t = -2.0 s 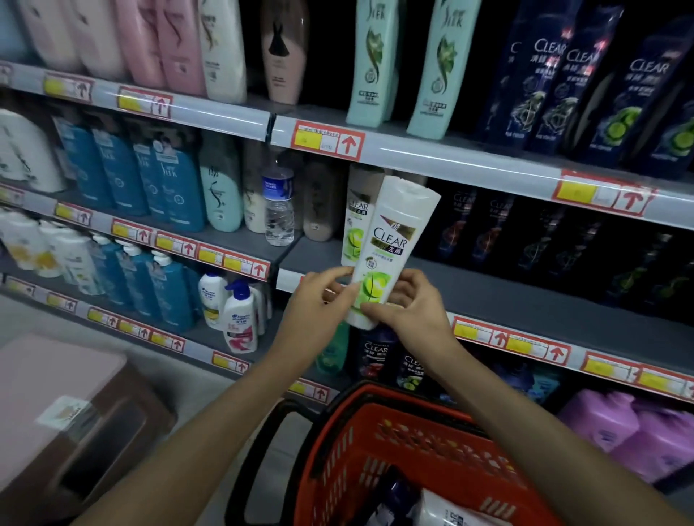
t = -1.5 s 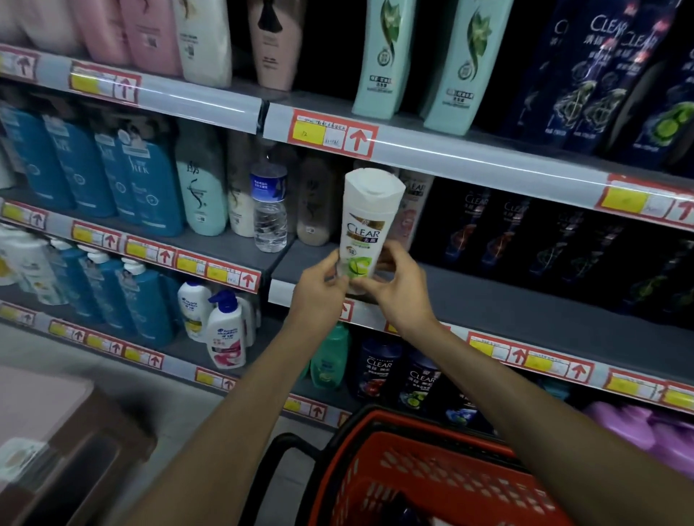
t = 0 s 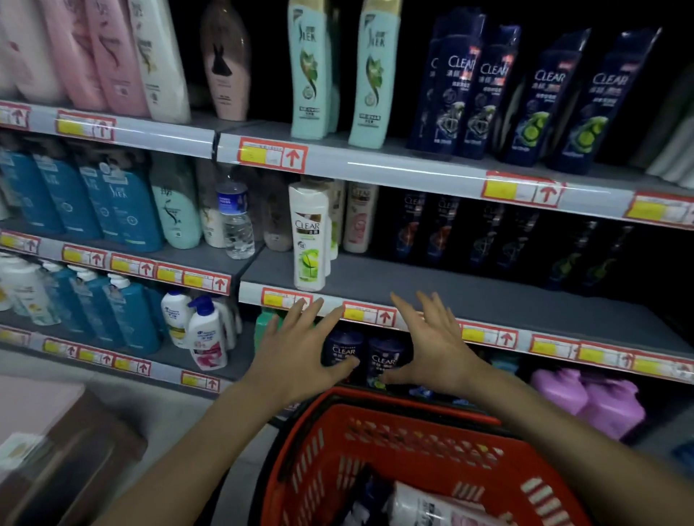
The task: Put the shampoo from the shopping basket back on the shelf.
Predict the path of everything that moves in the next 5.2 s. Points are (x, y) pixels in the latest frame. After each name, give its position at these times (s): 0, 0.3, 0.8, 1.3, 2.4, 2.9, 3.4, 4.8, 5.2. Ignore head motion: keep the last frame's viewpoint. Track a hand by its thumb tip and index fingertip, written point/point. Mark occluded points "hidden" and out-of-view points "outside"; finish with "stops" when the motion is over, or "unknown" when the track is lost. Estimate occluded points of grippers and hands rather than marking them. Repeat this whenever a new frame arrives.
white Clear shampoo bottle with pink label: (442, 510) (442, 510) (442, 510) (456, 525) (421, 475) (410, 445) (435, 425) (422, 371) (423, 330)
left hand: (358, 358)/(343, 300) (397, 435)/(386, 366) (416, 519)/(424, 465) outside/(447, 496) (447, 476)/(435, 434) (426, 427)/(405, 426) (399, 358)/(403, 386) (451, 363)/(436, 375) (434, 325)/(433, 325)
right hand: (377, 377)/(394, 289) (456, 493)/(443, 400) outside outside outside/(441, 478) (414, 511)/(431, 446) (435, 454)/(428, 432) (451, 417)/(452, 397) (431, 377)/(427, 357)

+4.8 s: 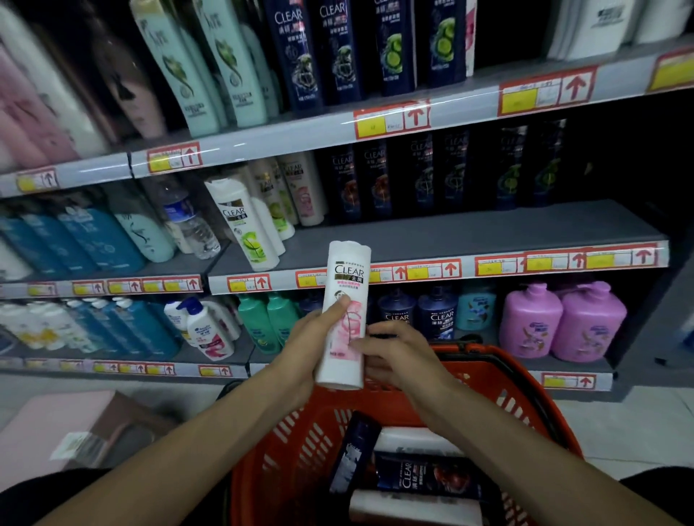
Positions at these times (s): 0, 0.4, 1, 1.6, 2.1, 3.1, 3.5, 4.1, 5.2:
white Clear shampoo bottle with pink label: (345, 314) (334, 277) (310, 198) (303, 187) (304, 202) stops
white Clear shampoo bottle with pink label: (415, 510) (415, 510) (415, 510) (415, 510) (415, 510) (415, 510) (415, 510) (389, 496) (350, 363)
left hand: (352, 300)/(357, 315) (332, 270)/(339, 271) (301, 236)/(304, 225) (304, 244)/(302, 217) (309, 251)/(299, 224) (355, 475)/(358, 421) (355, 487)/(366, 441) (341, 463)/(342, 448) (362, 324)/(356, 325)
right hand: (350, 346)/(360, 329) (325, 315)/(329, 300) (301, 238)/(314, 219) (299, 219)/(314, 202) (325, 246)/(332, 210) (450, 512)/(435, 490) (452, 495)/(433, 479) (432, 501)/(422, 486) (340, 402)/(356, 366)

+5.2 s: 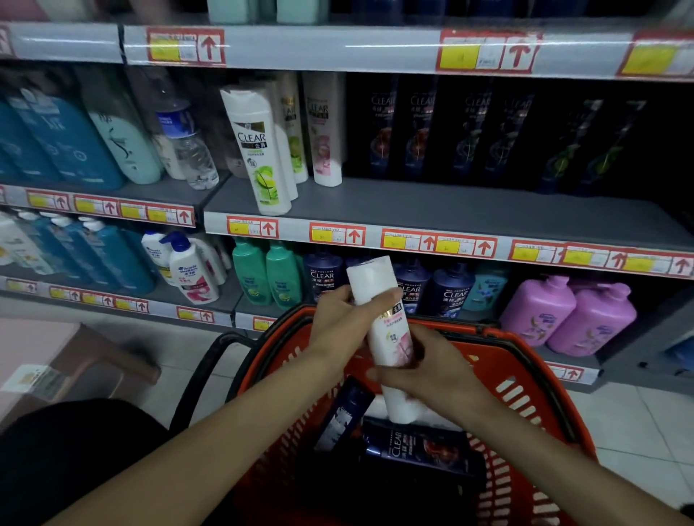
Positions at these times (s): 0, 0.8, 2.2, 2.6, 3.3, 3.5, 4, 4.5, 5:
white Clear shampoo bottle with pink label: (387, 338) (422, 322) (322, 164) (316, 137) (316, 138) (318, 139) (316, 148) stops
left hand: (399, 295)/(386, 294) (401, 311)/(402, 309) (315, 205)/(315, 180) (309, 203)/(322, 173) (303, 212)/(303, 176) (304, 215)/(307, 178) (352, 263)/(342, 210) (391, 384)/(406, 349) (394, 424)/(418, 400)
right hand: (367, 377)/(381, 339) (414, 345)/(402, 333) (311, 218)/(330, 193) (310, 183)/(329, 161) (308, 178)/(333, 160) (313, 184)/(345, 156) (376, 287)/(391, 220) (447, 454)/(427, 414) (466, 465)/(449, 447)

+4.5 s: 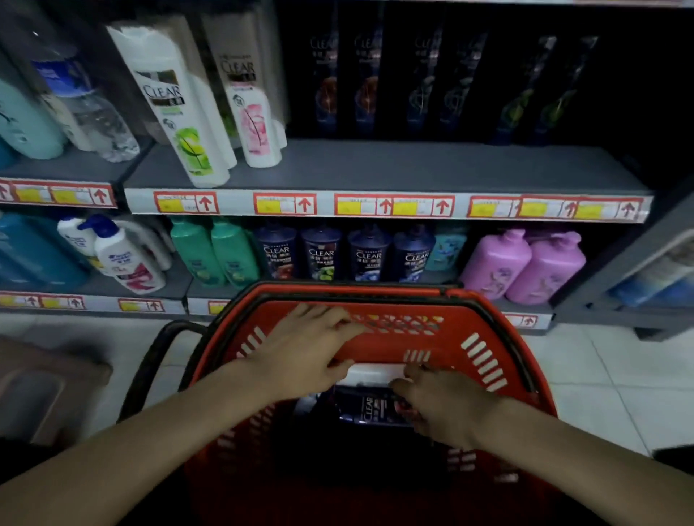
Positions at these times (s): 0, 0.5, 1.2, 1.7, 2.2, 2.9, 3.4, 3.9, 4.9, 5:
white Clear shampoo bottle with pink label: (374, 375) (374, 375) (394, 378) (395, 379) (406, 390) (361, 375) (372, 278) (373, 309) (414, 310) (406, 307)
left hand: (355, 359)/(368, 321) (364, 393)/(386, 366) (374, 377)/(377, 364) (362, 383)/(378, 365) (393, 414)/(398, 379) (382, 352)/(379, 367) (338, 288)/(364, 325) (348, 306)/(365, 301) (349, 305)/(364, 298) (355, 306)/(367, 299)
right hand: (415, 418)/(394, 381) (434, 425)/(418, 409) (453, 430)/(438, 416) (461, 431)/(441, 416) (457, 435)/(434, 395) (390, 401)/(385, 340) (377, 338)/(394, 290) (361, 328)/(365, 314) (409, 266)/(384, 298) (406, 263)/(380, 292)

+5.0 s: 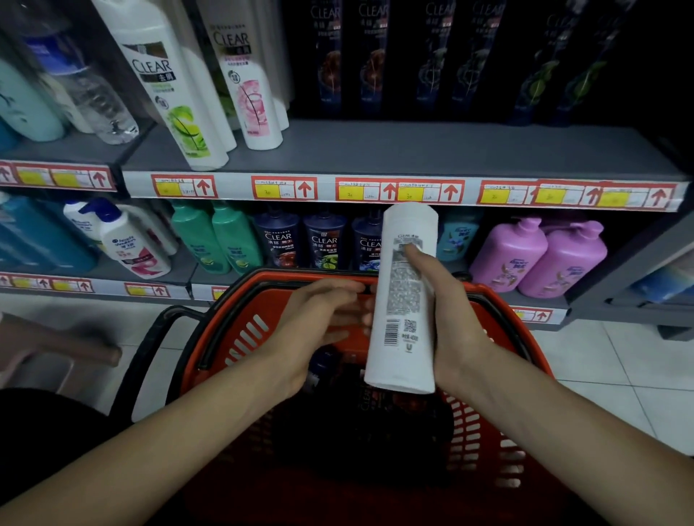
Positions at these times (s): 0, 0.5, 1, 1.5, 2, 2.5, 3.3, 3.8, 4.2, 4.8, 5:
white Clear shampoo bottle with pink label: (403, 298) (371, 288) (323, 250) (273, 162) (267, 83) (251, 85) (242, 126) stops
left hand: (351, 296)/(365, 289) (368, 283)/(378, 279) (279, 219)/(318, 244) (218, 119)/(251, 141) (205, 110)/(204, 84) (229, 149)/(214, 104) (303, 225)/(282, 161) (340, 383)/(336, 308) (330, 464)/(348, 387) (363, 420)/(404, 386) (359, 419)/(395, 383)
right hand: (405, 251)/(377, 282) (380, 306)/(361, 286) (300, 288)/(318, 261) (234, 204)/(241, 183) (231, 139)/(243, 103) (229, 135)/(245, 102) (317, 233)/(348, 139) (396, 462)/(397, 356) (444, 474)/(423, 394) (445, 486)/(446, 404) (448, 487)/(450, 403)

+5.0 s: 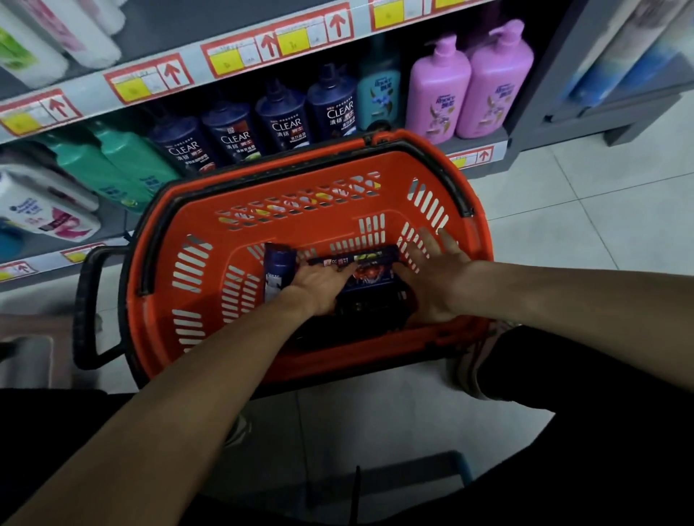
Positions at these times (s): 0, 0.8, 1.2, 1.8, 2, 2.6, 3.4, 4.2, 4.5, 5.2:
dark blue Clear shampoo bottle with red label: (356, 275) (285, 239) (290, 231) (293, 220) (297, 211) (298, 175) (185, 99) outside outside outside
left hand: (327, 299)/(353, 260) (265, 268)/(266, 206) (267, 249)/(239, 200) (202, 146)/(239, 173) (188, 140)/(235, 161) (226, 134)/(236, 138) (184, 81)/(175, 62) outside outside (165, 20)/outside
right hand: (403, 321)/(397, 257) (313, 268)/(302, 210) (317, 262)/(314, 208) (290, 244)/(283, 232) (302, 220)/(278, 225) (291, 190)/(273, 186) (190, 150)/(205, 93) outside outside outside

